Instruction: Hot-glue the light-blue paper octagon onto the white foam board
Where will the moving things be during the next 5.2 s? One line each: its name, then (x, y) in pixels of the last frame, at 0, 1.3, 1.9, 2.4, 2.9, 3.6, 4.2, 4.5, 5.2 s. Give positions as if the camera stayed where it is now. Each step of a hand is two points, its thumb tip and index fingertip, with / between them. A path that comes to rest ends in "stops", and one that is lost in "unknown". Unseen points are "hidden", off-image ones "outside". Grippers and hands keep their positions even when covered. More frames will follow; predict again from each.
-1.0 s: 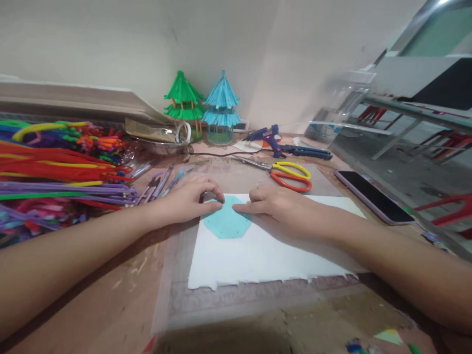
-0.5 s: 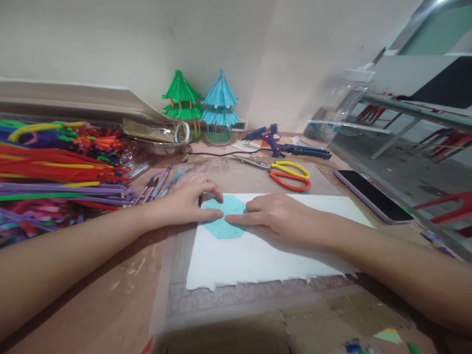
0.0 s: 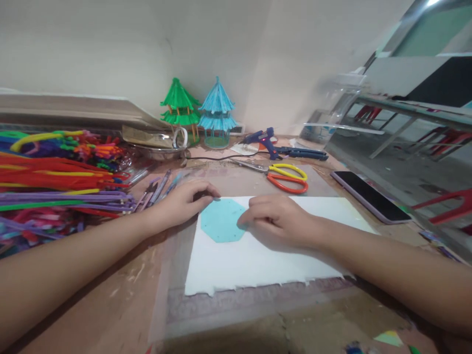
small gray eraser: hidden hidden (205, 168) (234, 195) (240, 192) (243, 192) (239, 212) (239, 215) (236, 207)
left hand: (213, 197)/(217, 200) (217, 210)/(224, 205) (221, 209)/(225, 207) (223, 220)/(222, 212) (224, 218)/(222, 215) (223, 218)/(224, 204) stops
right hand: (250, 214)/(237, 224) (183, 165)/(182, 167) (207, 170)/(201, 166) (232, 198)/(231, 195) (237, 199)/(233, 192) (239, 196)/(236, 196) (239, 211)/(235, 217) (238, 210)/(234, 215) (240, 206)/(236, 211)

